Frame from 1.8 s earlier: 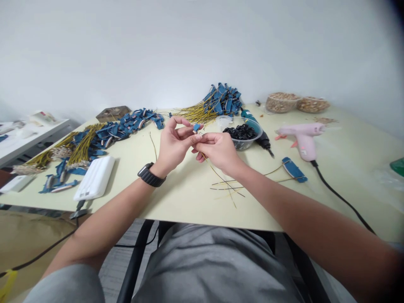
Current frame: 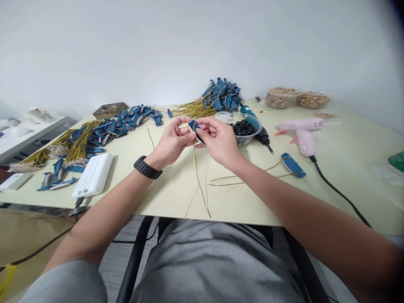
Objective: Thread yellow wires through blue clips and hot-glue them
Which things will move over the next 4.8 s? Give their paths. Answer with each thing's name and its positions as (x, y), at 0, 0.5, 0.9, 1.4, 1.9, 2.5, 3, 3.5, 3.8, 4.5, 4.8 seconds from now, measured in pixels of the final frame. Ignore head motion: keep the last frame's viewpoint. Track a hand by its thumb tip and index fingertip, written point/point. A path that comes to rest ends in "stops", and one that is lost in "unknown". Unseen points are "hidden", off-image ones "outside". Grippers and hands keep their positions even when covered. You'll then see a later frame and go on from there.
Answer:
left hand: (200, 133)/(189, 123) (203, 136)/(193, 125) (204, 137)/(195, 134) (204, 138)/(197, 136) (204, 136)/(193, 132) (207, 135)/(203, 136) (195, 129)/(192, 124) (194, 130)/(191, 124) (203, 133)/(194, 122) (204, 135)/(200, 124) (203, 134)/(200, 124)
right hand: (194, 130)/(194, 123) (204, 128)/(194, 121) (209, 127)/(193, 121) (214, 130)/(193, 123) (215, 128)/(193, 124) (212, 128)/(194, 126) (210, 129)/(186, 130) (209, 127)/(190, 128) (204, 125)/(195, 121) (201, 127)/(208, 121) (201, 129)/(209, 122)

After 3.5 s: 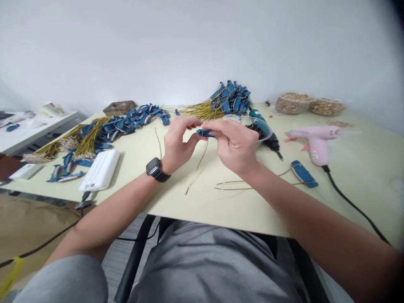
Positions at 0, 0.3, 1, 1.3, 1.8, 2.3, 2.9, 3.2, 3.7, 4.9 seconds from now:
left hand: (204, 131)/(201, 126) (212, 135)/(203, 123) (213, 137)/(210, 126) (213, 137)/(209, 126) (211, 136)/(207, 127) (212, 133)/(206, 126) (206, 126)/(201, 125) (207, 128)/(202, 124) (207, 128)/(202, 123) (208, 122)/(199, 127)
right hand: (219, 130)/(199, 129) (213, 127)/(205, 122) (210, 129)/(218, 123) (210, 131)/(218, 124) (206, 131)/(218, 126) (207, 128)/(220, 126) (202, 126)/(214, 127) (204, 127)/(217, 127) (205, 128)/(217, 127) (324, 171)/(346, 188)

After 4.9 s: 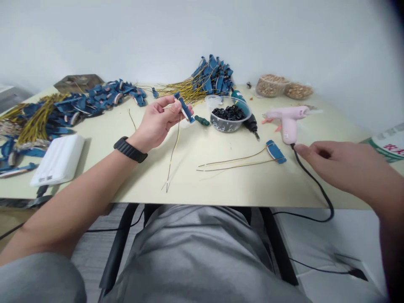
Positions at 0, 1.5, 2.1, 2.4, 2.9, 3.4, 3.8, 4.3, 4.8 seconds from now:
blue clip with yellow wires: (184, 108) (191, 120) (194, 126) stops
pink hot glue gun: (288, 119) (243, 88) (237, 102) stops
translucent glue stick: (316, 111) (282, 68) (273, 86) stops
left hand: (187, 99)/(178, 106) (190, 114)/(189, 118) (194, 117)/(193, 124) (194, 118)/(190, 124) (194, 119)/(194, 124) stops
right hand: (291, 148)/(306, 161) (222, 116)/(230, 120) (217, 121)/(231, 127) (217, 121)/(232, 126) (219, 122)/(231, 131) (217, 123)/(233, 128) (215, 122)/(234, 126) (216, 123)/(231, 129) (217, 123)/(233, 130)

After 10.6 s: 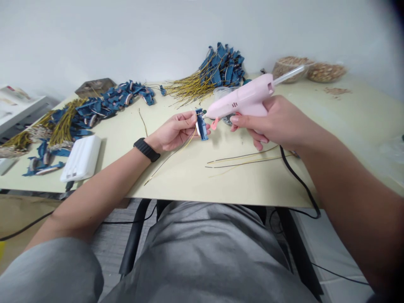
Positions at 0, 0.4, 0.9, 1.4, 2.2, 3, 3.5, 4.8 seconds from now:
blue clip with yellow wires: (202, 125) (203, 126) (202, 124) (174, 95) (177, 94) (194, 141) (201, 147) (216, 145)
pink hot glue gun: (246, 98) (241, 104) (244, 101) (237, 94) (214, 122) (210, 119) (209, 123) (207, 118)
translucent glue stick: (288, 75) (281, 81) (285, 75) (274, 79) (231, 117) (227, 112) (224, 113) (295, 164)
left hand: (203, 115)/(198, 123) (204, 117)/(204, 121) (202, 115)/(200, 120) (167, 86)/(165, 99) (172, 85)/(171, 91) (195, 136)/(201, 131) (204, 147)/(208, 138) (227, 146)/(220, 137)
right hand: (226, 123)/(238, 127) (226, 128)/(241, 127) (225, 123)/(238, 127) (217, 109)/(226, 117) (211, 131)/(210, 134) (201, 128)/(209, 131) (215, 119)/(227, 123) (226, 117)/(240, 126)

